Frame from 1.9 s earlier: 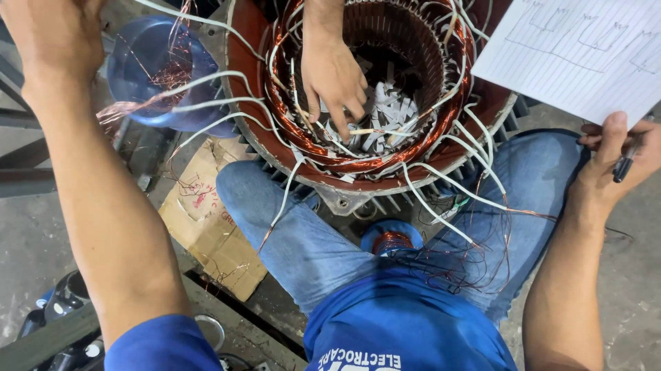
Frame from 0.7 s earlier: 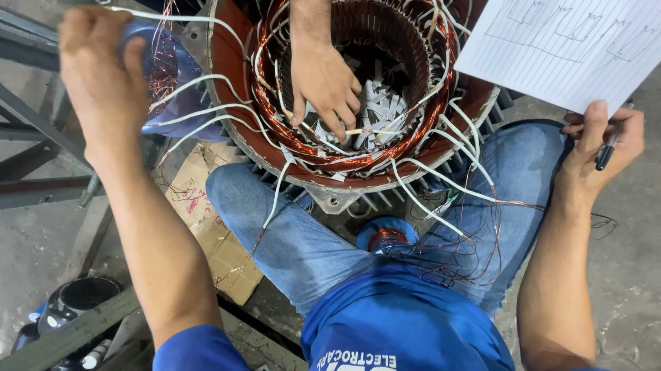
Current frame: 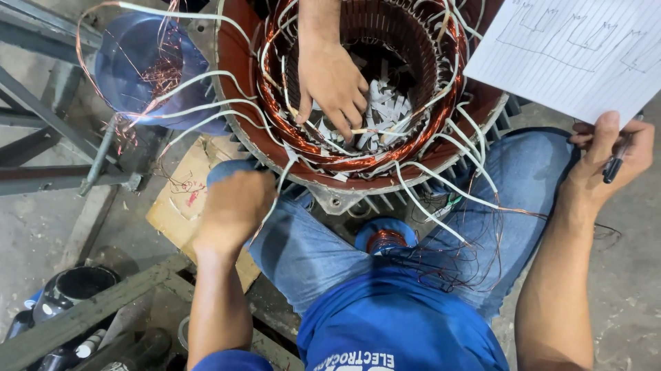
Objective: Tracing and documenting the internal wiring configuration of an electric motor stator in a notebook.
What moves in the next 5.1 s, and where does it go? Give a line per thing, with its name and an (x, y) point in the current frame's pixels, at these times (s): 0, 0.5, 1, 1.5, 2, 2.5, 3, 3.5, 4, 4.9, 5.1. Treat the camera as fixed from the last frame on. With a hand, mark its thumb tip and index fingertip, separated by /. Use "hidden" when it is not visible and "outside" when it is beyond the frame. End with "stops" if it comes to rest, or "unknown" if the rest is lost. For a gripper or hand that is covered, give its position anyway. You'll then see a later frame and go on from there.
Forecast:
spiral notebook with wiring diagram: (573, 46) (591, 38) (588, 35) (617, 36) (591, 43) (605, 44) (612, 43) (609, 47) (599, 47) (594, 42) (590, 39)
black ballpoint pen: (618, 160) (623, 153) (631, 155) (642, 154) outside (545, 98) (530, 102) (526, 102) (529, 106) (552, 106) (545, 97)
right hand: (616, 113)/(610, 121) (619, 108)/(614, 120) (626, 109)/(623, 119) (648, 111)/(630, 122) outside (525, 56)/(537, 59) (513, 53)/(518, 69) (511, 54)/(516, 67) (514, 61)/(519, 73) (539, 79)/(549, 73) (534, 68)/(541, 66)

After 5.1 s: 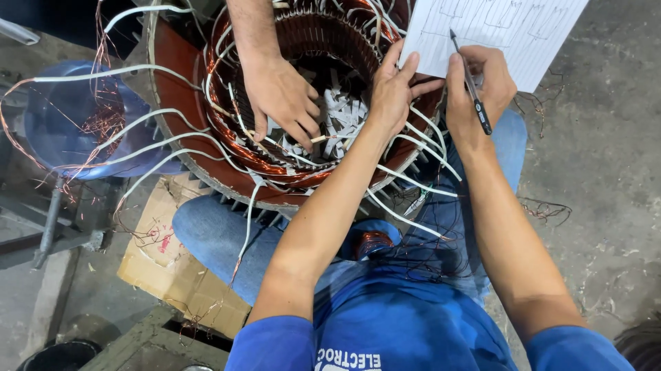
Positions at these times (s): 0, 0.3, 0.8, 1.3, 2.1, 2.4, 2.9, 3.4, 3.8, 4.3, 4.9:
spiral notebook with wiring diagram: (496, 23) (491, 26) (490, 29) (491, 28) (489, 34) (486, 36) (484, 32) (484, 27) (474, 22) (470, 27) (464, 34)
black ballpoint pen: (471, 83) (475, 80) (473, 75) (471, 82) (473, 84) (472, 85) (471, 83) (536, 95) (507, 78) stops
left hand: (415, 55)/(416, 35) (414, 56)/(415, 35) (414, 58)/(416, 37) (415, 58)/(417, 38) (414, 59)/(413, 38) (413, 59)/(412, 38) (411, 57)/(411, 35) (409, 54)/(412, 30) (416, 55)/(403, 27) stops
right hand: (456, 58)/(461, 56) (458, 54)/(464, 49) (457, 53)/(460, 50) (455, 59)/(458, 59) (454, 61)/(458, 60) (454, 63)/(457, 62) (451, 61)/(454, 60) (519, 67)/(525, 63) (490, 55)/(496, 46) stops

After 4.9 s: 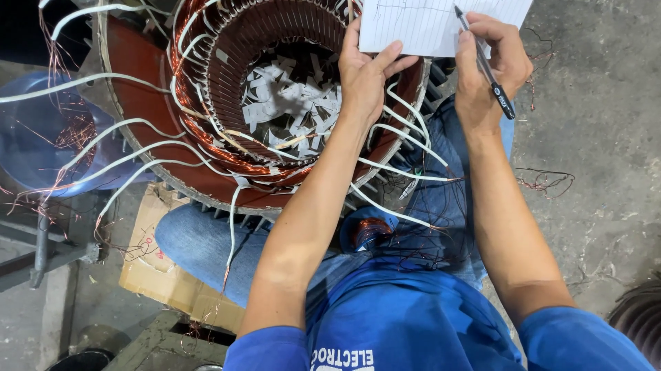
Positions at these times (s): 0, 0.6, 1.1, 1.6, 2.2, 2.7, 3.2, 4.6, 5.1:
spiral notebook with wiring diagram: (442, 15) (442, 14) (443, 13) (444, 14) outside outside (419, 1) (423, 6) (421, 8)
black ballpoint pen: (484, 64) (488, 66) (489, 67) (529, 73) (492, 65) (488, 70) (420, 93) (401, 77) (432, 84)
left hand: (396, 47)/(374, 10) (397, 46)/(373, 10) (396, 45)/(373, 8) (394, 46)/(371, 7) (362, 35)/(339, 4) (364, 35)/(340, 3) (367, 40)/(344, 8) (372, 44)/(349, 12) (371, 45)/(348, 15)
right hand: (466, 37)/(470, 29) (468, 40)/(471, 31) (467, 43)/(471, 36) (506, 47)/(513, 39) (472, 39)/(478, 31) (468, 44)/(475, 39) (400, 68)/(405, 60) (377, 57)/(381, 51) (410, 63)/(415, 58)

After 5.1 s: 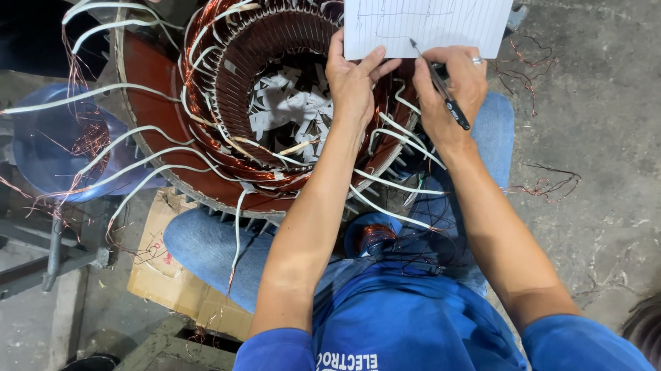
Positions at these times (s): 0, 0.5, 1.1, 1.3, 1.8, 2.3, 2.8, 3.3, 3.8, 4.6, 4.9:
spiral notebook with wiring diagram: (428, 14) (423, 18) (419, 20) (419, 16) (418, 17) (418, 18) (419, 13) (416, 14) (416, 12) (412, 13) outside
black ballpoint pen: (440, 86) (479, 86) (485, 74) (494, 74) (449, 82) (450, 80) (485, 86) (504, 92) (494, 86) (546, 96) (510, 119)
left hand: (379, 51)/(356, 24) (378, 50)/(356, 23) (375, 52)/(352, 23) (373, 51)/(351, 23) (373, 52)/(349, 23) (375, 51)/(352, 23) (374, 50)/(352, 22) (373, 49)/(351, 22) (371, 50)/(348, 22) (367, 51)/(344, 23) (359, 47)/(347, 28)
right hand: (418, 66)/(423, 61) (462, 63)/(468, 60) (468, 47)/(472, 45) (476, 46)/(480, 41) (429, 60)/(433, 55) (427, 60)/(432, 56) (468, 62)/(472, 55) (474, 71)/(476, 69) (471, 62)/(475, 58) (521, 65)/(522, 63) (492, 94)/(491, 82)

